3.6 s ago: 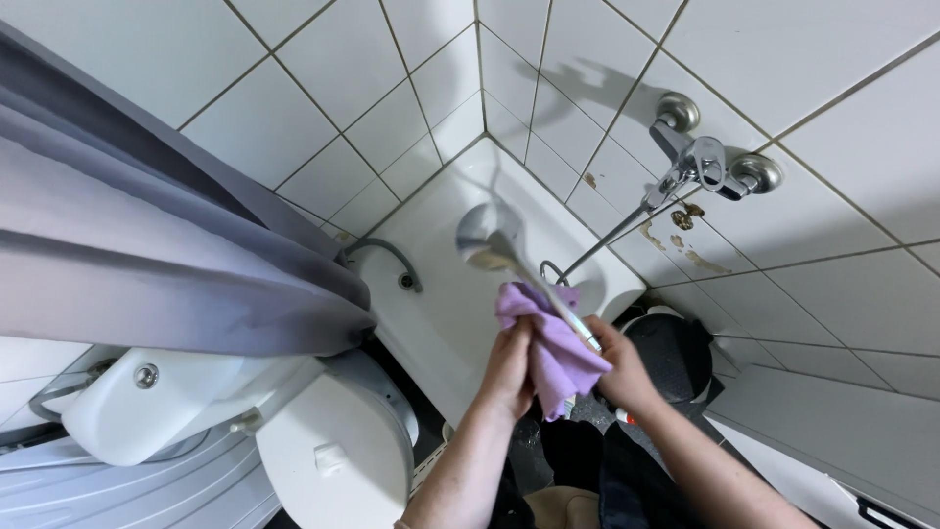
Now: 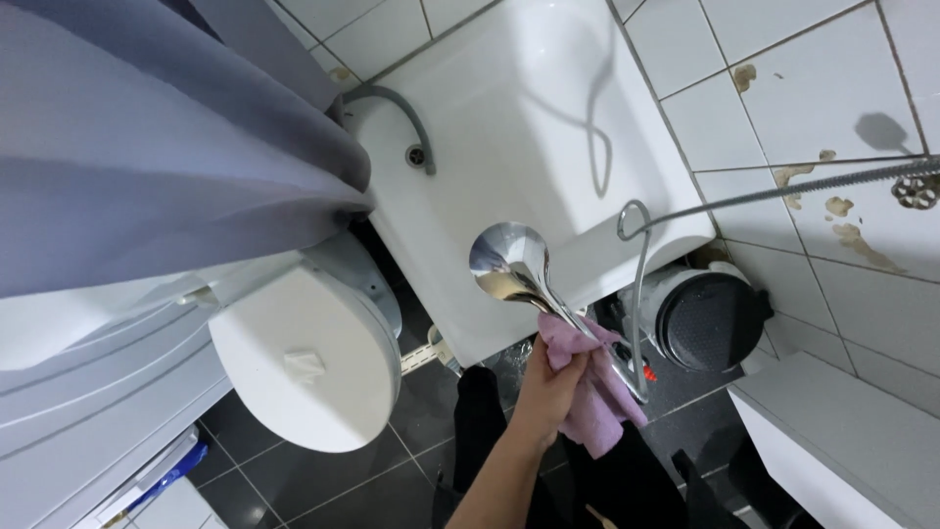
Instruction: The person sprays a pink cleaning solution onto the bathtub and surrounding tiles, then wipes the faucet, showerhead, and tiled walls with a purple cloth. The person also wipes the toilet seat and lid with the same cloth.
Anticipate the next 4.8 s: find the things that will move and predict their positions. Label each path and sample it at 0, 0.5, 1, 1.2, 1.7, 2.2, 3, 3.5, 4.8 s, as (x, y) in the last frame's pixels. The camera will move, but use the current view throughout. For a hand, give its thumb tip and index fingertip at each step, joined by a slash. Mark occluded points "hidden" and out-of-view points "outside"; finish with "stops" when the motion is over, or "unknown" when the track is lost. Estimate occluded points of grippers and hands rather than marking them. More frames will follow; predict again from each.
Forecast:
purple cloth: (590, 385) (582, 382) (579, 381) (584, 383) (582, 386) (589, 391) (656, 389) (660, 328) (664, 329)
chrome shower head: (535, 287) (525, 282) (519, 283) (525, 283) (525, 287) (532, 289) (649, 240) (787, 226) outside
metal shower hose: (676, 216) (676, 216) (676, 216) (676, 216) (661, 200) (666, 217) (780, 187) stops
left hand: (587, 346)/(577, 321) (579, 343)/(570, 324) (572, 341)/(570, 327) (579, 343)/(574, 324) (580, 346)/(570, 325) (589, 353)/(579, 324) (655, 347)/(642, 313) (668, 292)/(639, 257) (650, 293)/(645, 282)

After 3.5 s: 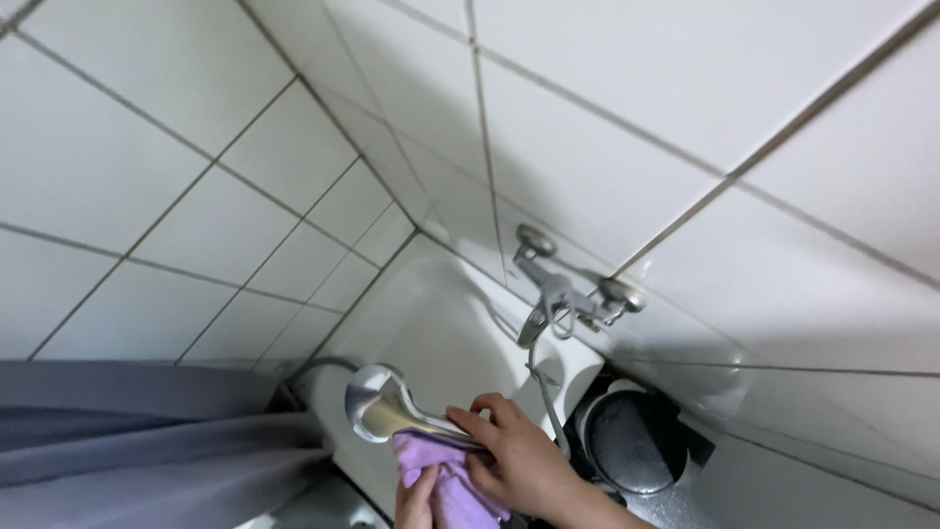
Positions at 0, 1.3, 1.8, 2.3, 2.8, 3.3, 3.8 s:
purple cloth: (452, 485) (456, 485) (455, 494) (448, 517) outside outside outside
chrome shower head: (408, 417) (528, 236) (541, 235) (533, 229) (531, 230) (504, 252) (504, 252)
left hand: (437, 460)/(431, 439) (432, 464)/(438, 455) (433, 473)/(437, 463) (425, 492)/(428, 481) (413, 513)/(418, 500) outside/(392, 517) outside
right hand: (468, 460)/(448, 411) (577, 275)/(578, 251) (603, 286)/(589, 249) (591, 273)/(580, 249) (607, 285)/(585, 251) (570, 352)/(536, 329) outside

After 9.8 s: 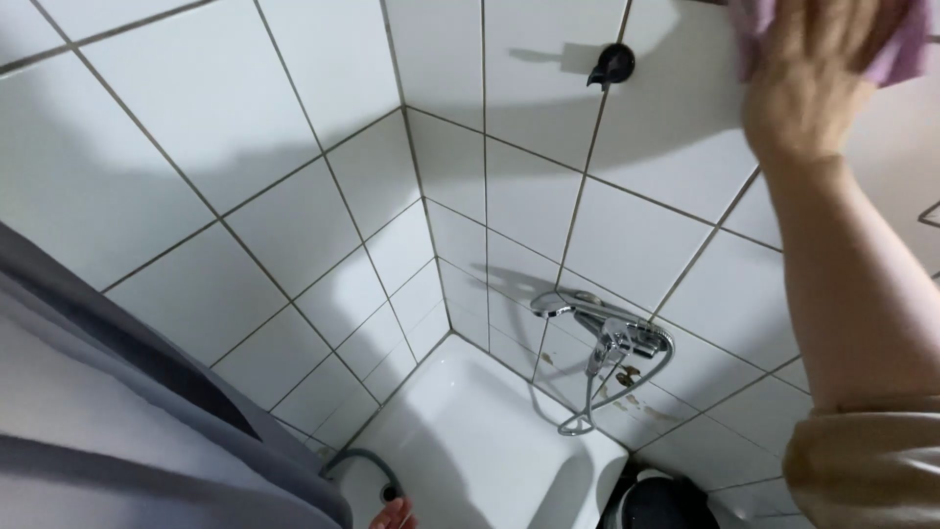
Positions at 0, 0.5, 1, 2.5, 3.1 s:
purple cloth: (837, 32) (728, 108) (739, 223) hidden (605, 243)
right hand: (743, 37)/outside (676, 143)/(690, 95) (748, 254)/(708, 228) unknown

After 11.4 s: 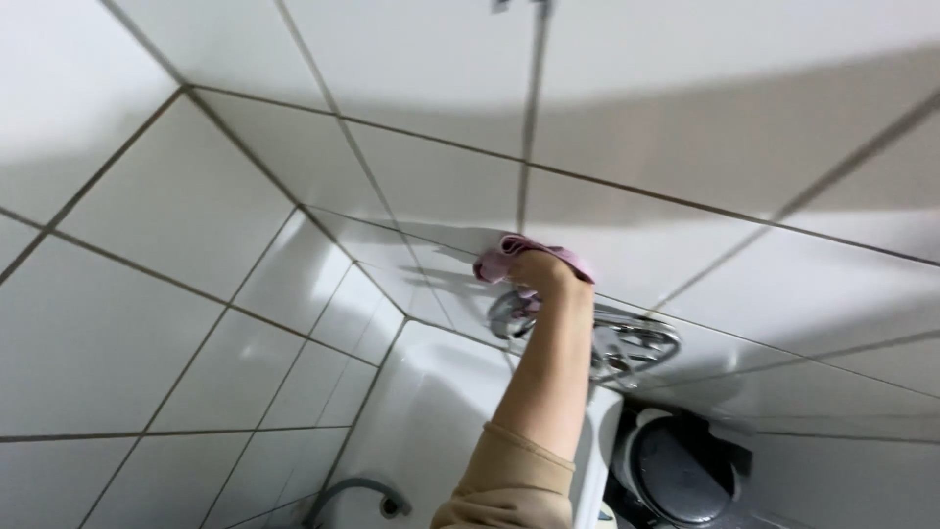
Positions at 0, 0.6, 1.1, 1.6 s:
purple cloth: (529, 259) (739, 343) (702, 489) outside
left hand: (504, 268)/(516, 255) (729, 332)/(678, 326) (700, 471)/(689, 443) outside

